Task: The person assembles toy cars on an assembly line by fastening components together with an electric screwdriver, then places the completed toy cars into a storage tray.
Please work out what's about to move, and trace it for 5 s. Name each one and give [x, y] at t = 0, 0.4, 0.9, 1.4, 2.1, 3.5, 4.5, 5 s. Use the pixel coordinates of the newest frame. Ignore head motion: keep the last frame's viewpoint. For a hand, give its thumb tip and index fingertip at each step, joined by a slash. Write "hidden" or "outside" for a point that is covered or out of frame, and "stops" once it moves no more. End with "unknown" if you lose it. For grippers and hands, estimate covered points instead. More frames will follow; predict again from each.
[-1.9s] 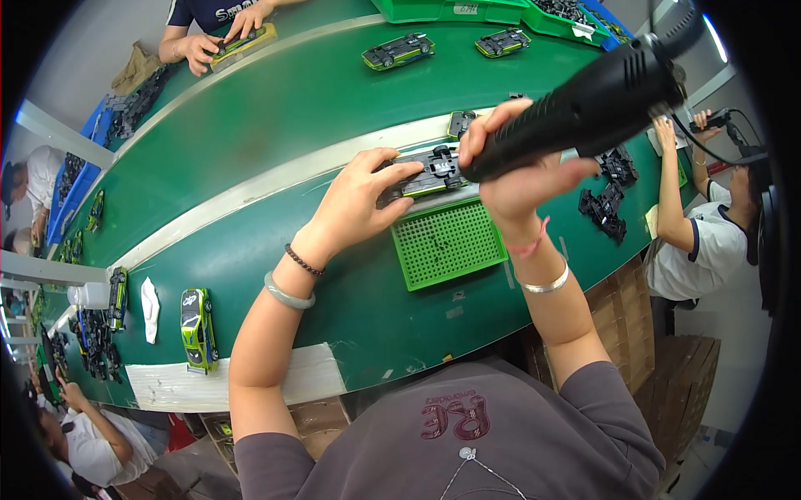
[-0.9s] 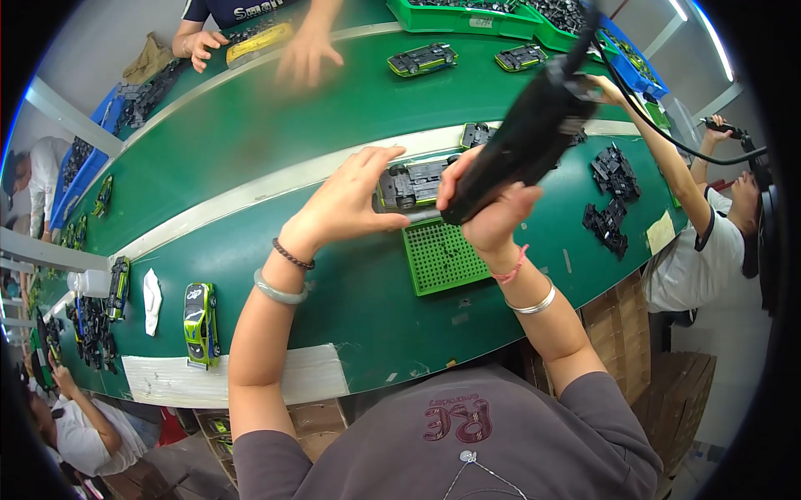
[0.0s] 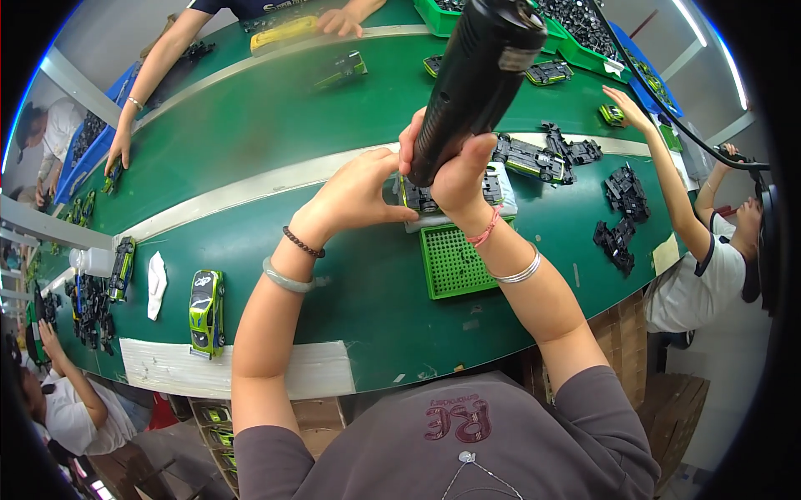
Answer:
black electric screwdriver: [473, 85] [448, 87] [595, 115] [605, 202] [602, 200] [607, 196] [611, 199] [574, 175]
lime green toy car: [448, 190] [449, 192] [413, 168] [306, 126] [158, 193] hidden hidden hidden
lime green toy car: [532, 159] [532, 159] [532, 159] [532, 159] [532, 159] [532, 159] [463, 186] [456, 190]
left hand: [413, 216]/[419, 171] [414, 218]/[415, 171] [383, 181]/[379, 136] [325, 128]/[319, 104] [158, 220]/[153, 193] [303, 255]/[298, 224] [462, 213]/[466, 178] [452, 211]/[465, 175]
right hand: [499, 147]/[408, 135] [470, 125]/[406, 148] [615, 173]/[505, 123] [617, 239]/[563, 207] [615, 235]/[566, 200] [623, 231]/[567, 194] [623, 239]/[565, 205] [598, 241]/[498, 193]

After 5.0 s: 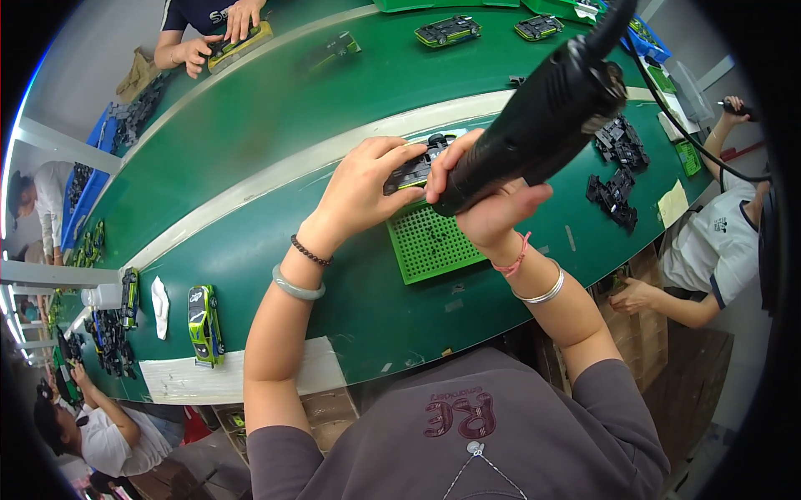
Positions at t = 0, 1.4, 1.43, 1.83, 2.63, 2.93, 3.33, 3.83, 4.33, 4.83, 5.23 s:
black electric screwdriver: [528, 127] [553, 70] [552, 70] [508, 61] [517, 127] [503, 129] [498, 126] [410, 49] [396, 56] [337, 76] [484, 48]
lime green toy car: [416, 166] hidden hidden [422, 166] [413, 167] [411, 167] [404, 168] [406, 171] [402, 172] [403, 170] [392, 160]
right hand: [567, 202]/[448, 163] [585, 118]/[485, 88] [583, 116]/[484, 88] [532, 91]/[455, 104] [552, 191]/[444, 163] [536, 192]/[440, 164] [529, 188]/[434, 163] [448, 113]/[355, 114] [425, 124]/[347, 123] [349, 110]/[339, 141] [520, 101]/[398, 88]

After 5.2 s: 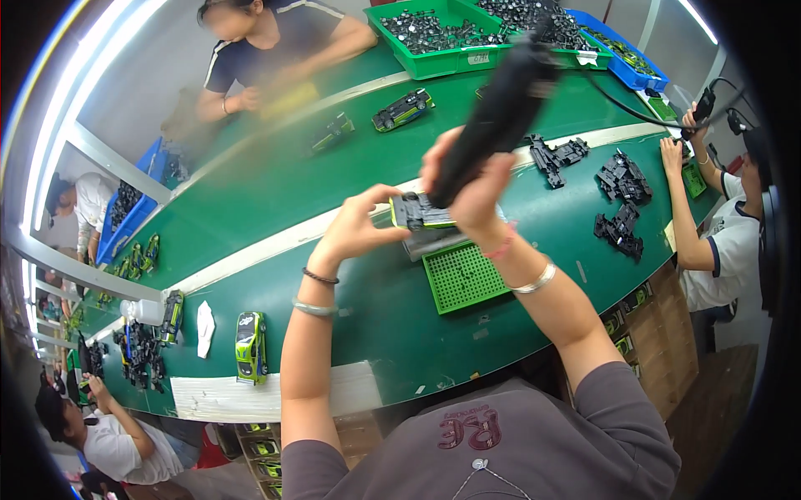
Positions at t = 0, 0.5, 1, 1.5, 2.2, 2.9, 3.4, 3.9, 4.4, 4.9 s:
black electric screwdriver: [497, 119] [577, 183] [579, 188] [579, 177] [569, 158] [570, 179] [572, 193] [574, 184] [580, 186] [541, 185]
lime green toy car: [428, 211] [295, 188] [423, 132] [176, 308] outside hidden hidden hidden hidden hidden
lime green toy car: [403, 110] [403, 110] [403, 110] [403, 110] [403, 110] [403, 110] [428, 99] [444, 108] [455, 214] [451, 213]
left hand: [405, 235]/[400, 197] [310, 197]/[301, 176] [417, 151]/[419, 130] [182, 332]/[167, 313] outside [255, 473]/[261, 481] [432, 121]/[425, 102] [440, 126]/[437, 105] [446, 240]/[458, 208] [449, 235]/[460, 205]
right hand: [524, 159]/[434, 152] [591, 213]/[544, 198] [591, 222]/[544, 202] [590, 202]/[554, 184] [579, 168]/[540, 158] [583, 208]/[542, 190] [583, 230]/[542, 207] [583, 218]/[540, 210] [592, 223]/[543, 204] [570, 233]/[478, 219]

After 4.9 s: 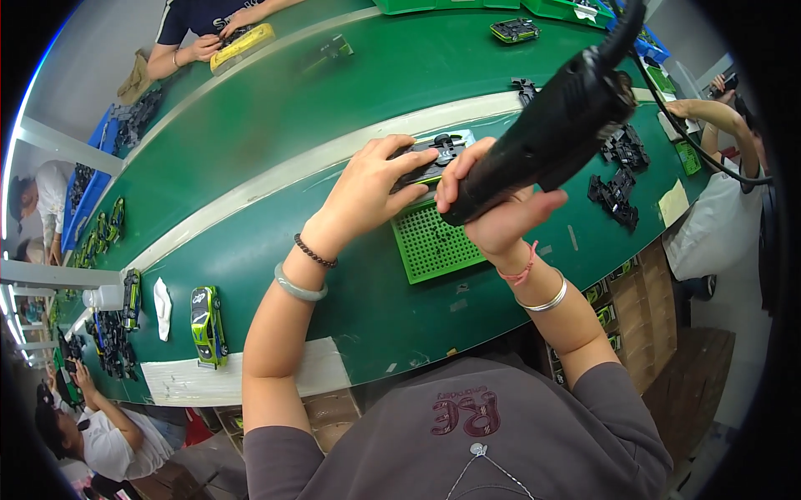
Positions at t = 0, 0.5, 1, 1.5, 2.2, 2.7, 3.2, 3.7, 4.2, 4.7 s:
black electric screwdriver: [541, 137] [510, 144] [606, 104] [552, 75] [504, 55] [515, 124] [496, 125] [542, 97] [416, 59] [358, 75]
right hand: [577, 202]/[457, 173] [534, 210]/[440, 176] [649, 182]/[519, 107] [585, 120]/[488, 91] [532, 74]/[460, 101] [547, 188]/[437, 158] [520, 187]/[431, 162] [588, 181]/[442, 130] [452, 116]/[361, 117] [376, 103]/[346, 138]

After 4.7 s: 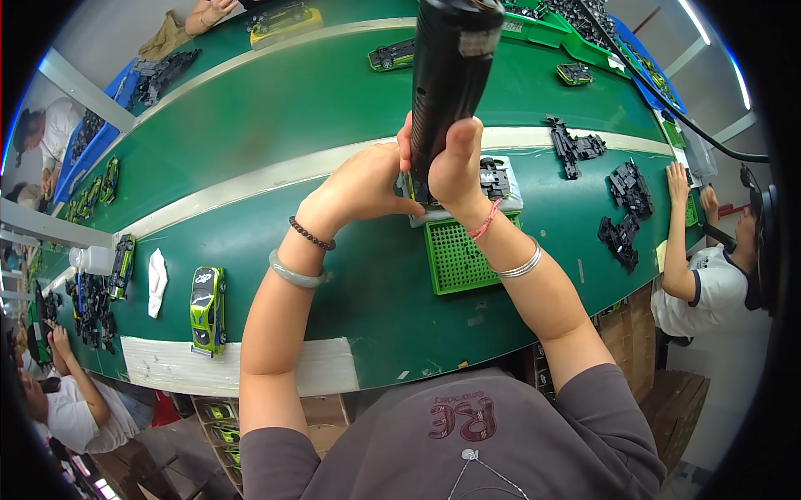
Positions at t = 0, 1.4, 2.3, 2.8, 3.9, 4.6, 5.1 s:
black electric screwdriver: [448, 85] [596, 171] [596, 176] [587, 162] [595, 158] [591, 170] [588, 157]
lime green toy car: [456, 182] [261, 111] [344, 102] [125, 322] hidden hidden hidden
lime green toy car: hidden hidden hidden [308, 93] [308, 93] [354, 58] [444, 101]
left hand: [417, 213]/[419, 168] [261, 109]/[259, 72] [324, 121]/[329, 95] [147, 350]/[124, 339] [350, 385]/[350, 396] [347, 75]/[346, 44] [413, 128]/[411, 74]
right hand: [472, 118]/[411, 141] [609, 206]/[555, 179] [603, 214]/[552, 181] [604, 189]/[559, 158] [610, 184]/[567, 157] [603, 203]/[557, 176] [595, 193]/[557, 172]

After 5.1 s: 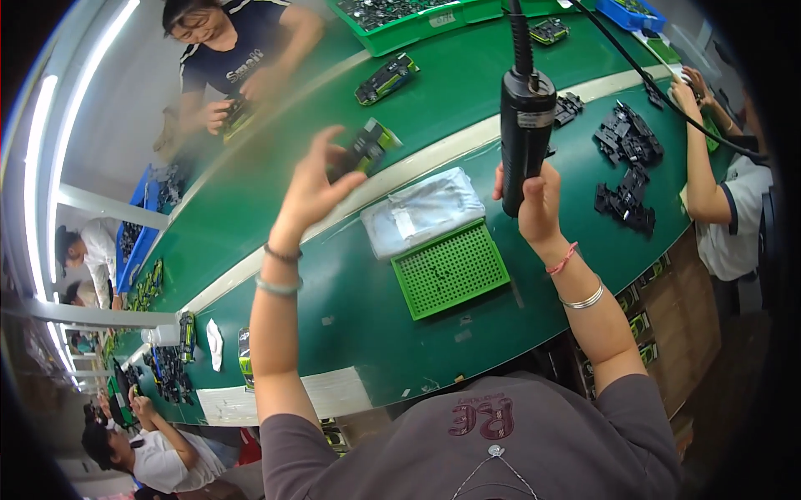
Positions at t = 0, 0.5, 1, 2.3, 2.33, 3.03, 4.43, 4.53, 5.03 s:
black electric screwdriver: [524, 137] [518, 140] [501, 144] [514, 148] [514, 149] [559, 164] [451, 178] [444, 181] [457, 174]
lime green toy car: [363, 151] [428, 212] [429, 207] [412, 217] [413, 218] [409, 221] [376, 233] stops
left hand: [361, 178]/[341, 130] [413, 235]/[412, 194] [418, 218]/[403, 189] [442, 199]/[427, 185] [443, 200]/[428, 187] [439, 193]/[419, 161] [368, 234]/[357, 210] [369, 236]/[360, 214] [366, 233]/[364, 215]
right hand: [535, 180]/[504, 166] [525, 185]/[498, 169] [515, 193]/[491, 171] [522, 197]/[494, 176] [524, 197]/[495, 176] [600, 238]/[486, 186] [465, 246]/[410, 218] [454, 250]/[407, 221] [484, 240]/[412, 213]

